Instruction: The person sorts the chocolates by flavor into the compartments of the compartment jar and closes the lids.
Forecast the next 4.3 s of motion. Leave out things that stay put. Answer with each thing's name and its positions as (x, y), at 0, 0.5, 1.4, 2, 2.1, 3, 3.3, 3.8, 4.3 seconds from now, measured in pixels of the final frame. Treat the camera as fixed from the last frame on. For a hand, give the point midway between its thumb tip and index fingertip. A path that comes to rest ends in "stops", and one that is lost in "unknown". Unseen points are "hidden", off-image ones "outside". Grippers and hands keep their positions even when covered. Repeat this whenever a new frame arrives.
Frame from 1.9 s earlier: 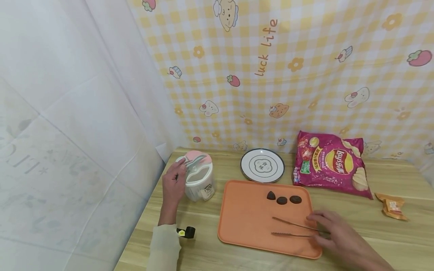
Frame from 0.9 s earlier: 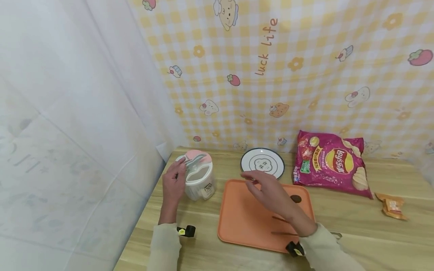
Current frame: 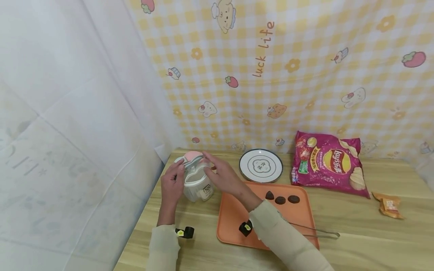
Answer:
left hand: (181, 171) (183, 166) (187, 173) (190, 175) (191, 175) (190, 176) (190, 176) (190, 177) (188, 179)
right hand: (200, 160) (200, 160) (197, 165) (197, 169) (198, 169) (197, 172) (198, 167) (196, 158) (198, 161)

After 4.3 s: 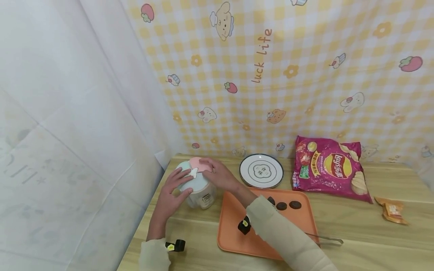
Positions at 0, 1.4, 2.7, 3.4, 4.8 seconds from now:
right hand: (198, 166) (201, 171) (204, 170) (204, 169) (218, 172)

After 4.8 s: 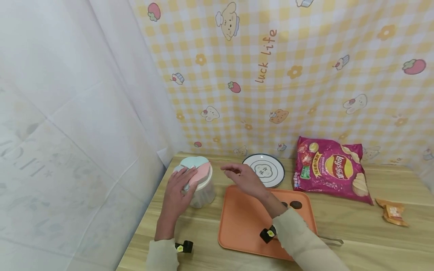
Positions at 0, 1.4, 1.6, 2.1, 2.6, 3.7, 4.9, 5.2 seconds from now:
metal tongs: (325, 240) (325, 240) (325, 240) (325, 240) (325, 240) (305, 233) (319, 210) (320, 207)
right hand: (220, 171) (316, 231) (317, 235) (315, 239) (312, 239) (311, 242) (330, 221) (332, 217)

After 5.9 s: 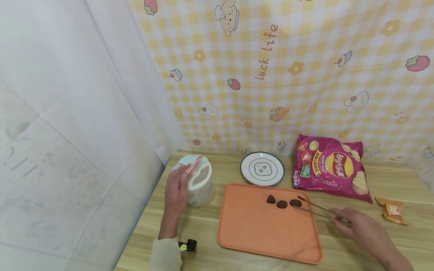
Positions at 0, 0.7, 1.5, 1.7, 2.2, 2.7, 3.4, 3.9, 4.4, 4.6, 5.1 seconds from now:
metal tongs: (323, 212) (322, 214) (322, 213) (322, 211) (309, 203) (274, 189) (235, 182) (221, 176) stops
oval dark chocolate: (296, 203) (296, 202) (295, 202) (296, 199) (281, 189) (248, 177) (213, 170) (201, 168) (200, 169) hidden hidden
right hand: (328, 219) (327, 220) (328, 220) (331, 220) (316, 212) (279, 197) (239, 187) (229, 188) (227, 186) stops

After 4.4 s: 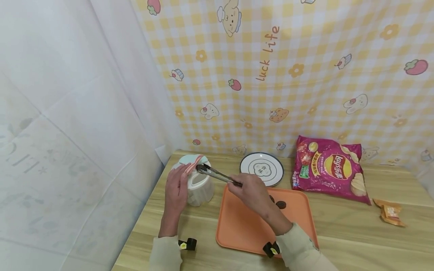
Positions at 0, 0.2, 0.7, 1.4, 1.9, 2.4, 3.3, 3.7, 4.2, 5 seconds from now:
metal tongs: (221, 176) (222, 176) (223, 177) (243, 184) (271, 191) (295, 201) (305, 211) (303, 212) (303, 213) (304, 208)
right hand: (227, 186) (227, 186) (227, 183) (247, 190) (274, 197) (299, 208) (311, 218) (309, 221) (310, 221) (312, 217)

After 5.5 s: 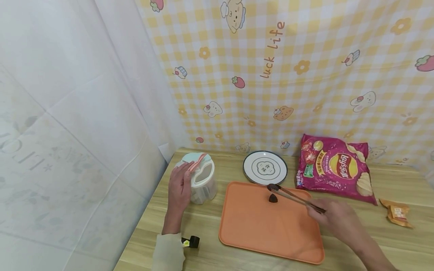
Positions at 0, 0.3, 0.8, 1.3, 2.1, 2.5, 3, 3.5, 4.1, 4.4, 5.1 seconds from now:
metal tongs: (298, 199) (288, 195) (261, 185) (237, 179) (221, 182) (222, 182) (222, 181) (222, 181) (230, 185) (238, 190) (270, 200)
oval dark chocolate: (273, 187) (262, 183) (236, 175) (213, 171) (200, 173) (200, 173) hidden hidden hidden hidden hidden
right hand: (307, 210) (295, 202) (268, 191) (244, 185) (228, 188) (227, 187) (229, 191) (229, 190) (235, 192) (244, 197) (277, 206)

